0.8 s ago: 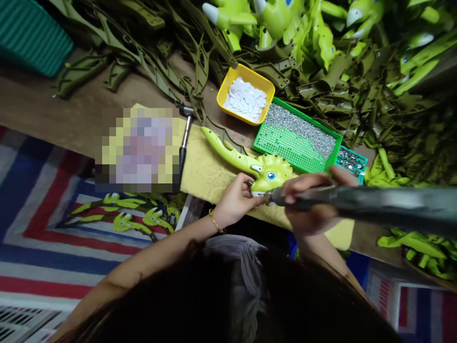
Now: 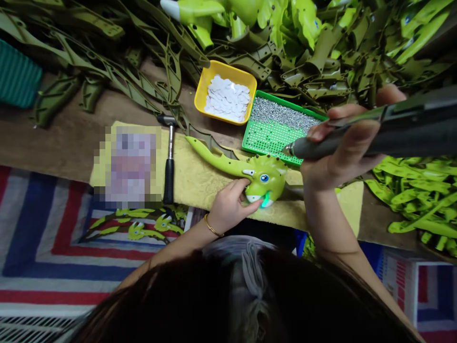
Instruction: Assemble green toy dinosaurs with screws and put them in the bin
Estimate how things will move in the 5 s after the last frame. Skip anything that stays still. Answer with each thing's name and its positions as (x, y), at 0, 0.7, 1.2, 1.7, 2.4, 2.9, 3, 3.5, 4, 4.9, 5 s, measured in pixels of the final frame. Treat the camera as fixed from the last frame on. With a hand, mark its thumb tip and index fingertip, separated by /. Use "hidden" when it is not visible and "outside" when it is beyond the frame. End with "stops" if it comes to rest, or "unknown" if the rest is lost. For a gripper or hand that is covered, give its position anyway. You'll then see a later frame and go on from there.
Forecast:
gray electric screwdriver: (386, 131) (359, 155) (370, 182) (372, 166) (331, 166) (371, 96) (323, 91) (317, 101) (338, 139) (321, 93) (317, 96)
assembled green dinosaur toy: (260, 178) (254, 180) (254, 174) (255, 179) (254, 178) (264, 182) (264, 184) (262, 184) (250, 181) (265, 188) (264, 186)
left hand: (261, 200)/(252, 187) (234, 165)/(221, 162) (252, 183)/(255, 185) (230, 166)/(210, 160) (225, 156)/(215, 151) (229, 166)/(218, 162) (230, 168)/(219, 163) (231, 166)/(220, 164) (232, 169)/(222, 164) (226, 159)/(218, 159) (226, 159)/(217, 158)
right hand: (357, 127)/(377, 98) (281, 177)/(302, 136) (315, 211)/(333, 158) (301, 187)/(328, 144) (261, 182)/(283, 143) (296, 114)/(315, 79) (275, 97)/(283, 82) (269, 105)/(280, 90) (244, 166)/(265, 124) (263, 107)/(272, 101) (264, 106)/(274, 91)

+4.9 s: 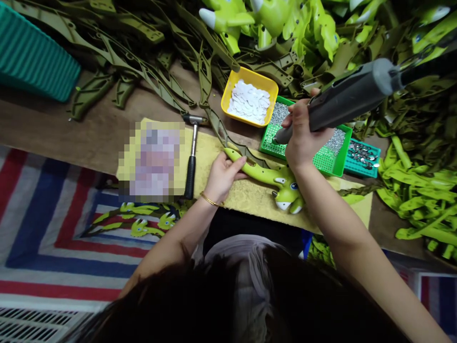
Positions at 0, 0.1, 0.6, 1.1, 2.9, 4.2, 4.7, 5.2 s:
gray electric screwdriver: (341, 100) (337, 102) (333, 97) hidden (310, 107) stops
assembled green dinosaur toy: (284, 186) (284, 185) (264, 179) (259, 178) (119, 200) (144, 195) (154, 226) (182, 231)
small black-handled hammer: (192, 156) (192, 156) (192, 156) (192, 156) (192, 156) (192, 156) (221, 156) (245, 211)
left hand: (250, 157)/(239, 157) (250, 157)/(238, 156) (252, 160)/(239, 158) (246, 160)/(233, 158) (119, 245)/(107, 235) (137, 240)/(155, 228) (150, 263)/(132, 253) (174, 262)/(158, 252)
right hand: (296, 110)/(301, 105) (297, 109)/(304, 96) (255, 127)/(267, 86) unknown

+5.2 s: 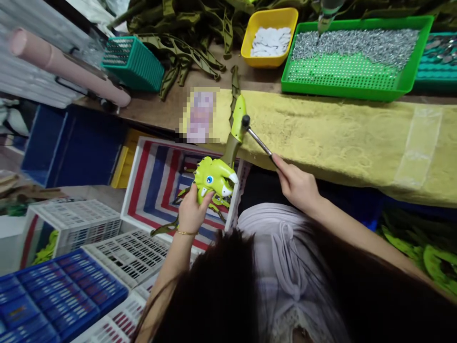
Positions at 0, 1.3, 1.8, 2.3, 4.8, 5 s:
assembled green dinosaur toy: (218, 174) (212, 174) (185, 201) hidden hidden hidden
small black-handled hammer: (266, 150) (281, 115) (272, 120) (272, 123) (232, 106) (232, 106)
left hand: (211, 193)/(202, 188) (206, 192)/(192, 187) (194, 200)/(192, 200) unknown
right hand: (281, 173)/(273, 157) (294, 156)/(295, 125) (277, 142)/(281, 125) (276, 143)/(282, 127) outside outside

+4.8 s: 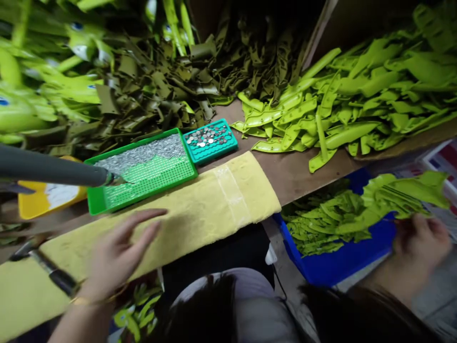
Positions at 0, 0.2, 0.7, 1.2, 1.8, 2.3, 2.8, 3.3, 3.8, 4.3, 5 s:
hollow green dinosaur shell half: (400, 198) (264, 215) (180, 198) (170, 202) (180, 198) (177, 201) (162, 233) (174, 217) (179, 219) (177, 221) (188, 212)
right hand: (346, 180)/(339, 177) (294, 202)/(291, 195) (214, 146)/(214, 145) (169, 197)/(173, 193) (204, 151)/(211, 152) (185, 207)/(180, 191) (177, 223)/(177, 221) (188, 217)/(191, 214) (187, 217)/(196, 209) (184, 213)/(190, 207) (192, 215)/(196, 211)

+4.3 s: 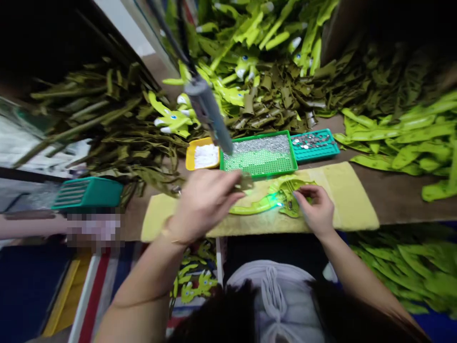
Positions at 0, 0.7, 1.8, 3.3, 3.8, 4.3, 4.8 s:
hollow green dinosaur shell half: (286, 197) (291, 194) (280, 192) (291, 187) (290, 186) (291, 187) (294, 189)
dark olive plastic blade: hidden (233, 206) (234, 192) (238, 199) stops
right hand: (295, 192)/(298, 189) (301, 196)/(302, 194) (286, 192)/(282, 185) (288, 201)/(287, 200) (290, 202)/(290, 202) (298, 202)/(296, 198) (294, 211)/(293, 208)

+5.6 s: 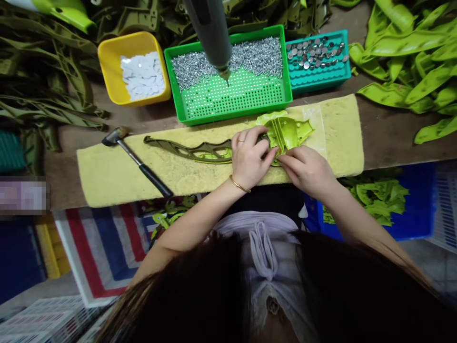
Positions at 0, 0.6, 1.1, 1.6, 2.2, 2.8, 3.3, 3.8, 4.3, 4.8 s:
hollow green dinosaur shell half: (283, 133) (276, 133) (271, 138) (273, 140) (291, 122) (291, 122) hidden hidden hidden hidden
dark olive plastic blade: (203, 151) (192, 146) (191, 148) (192, 150) (191, 148) (191, 148) (191, 148) (191, 148) (195, 140) (161, 125)
green dinosaur shell half with eye: hidden hidden hidden hidden (292, 168) (249, 146) (265, 139) (263, 141) (266, 143) (232, 142)
left hand: (278, 147)/(266, 156) (270, 153)/(262, 158) (261, 163)/(263, 154) (257, 164)/(263, 154) (245, 138)/(261, 136) (210, 162)/(209, 144) (221, 170)/(220, 168) (221, 170)/(219, 169) (204, 140)/(204, 146) (246, 172)/(233, 166)
right hand: (281, 163)/(277, 159) (274, 161)/(271, 166) outside unknown

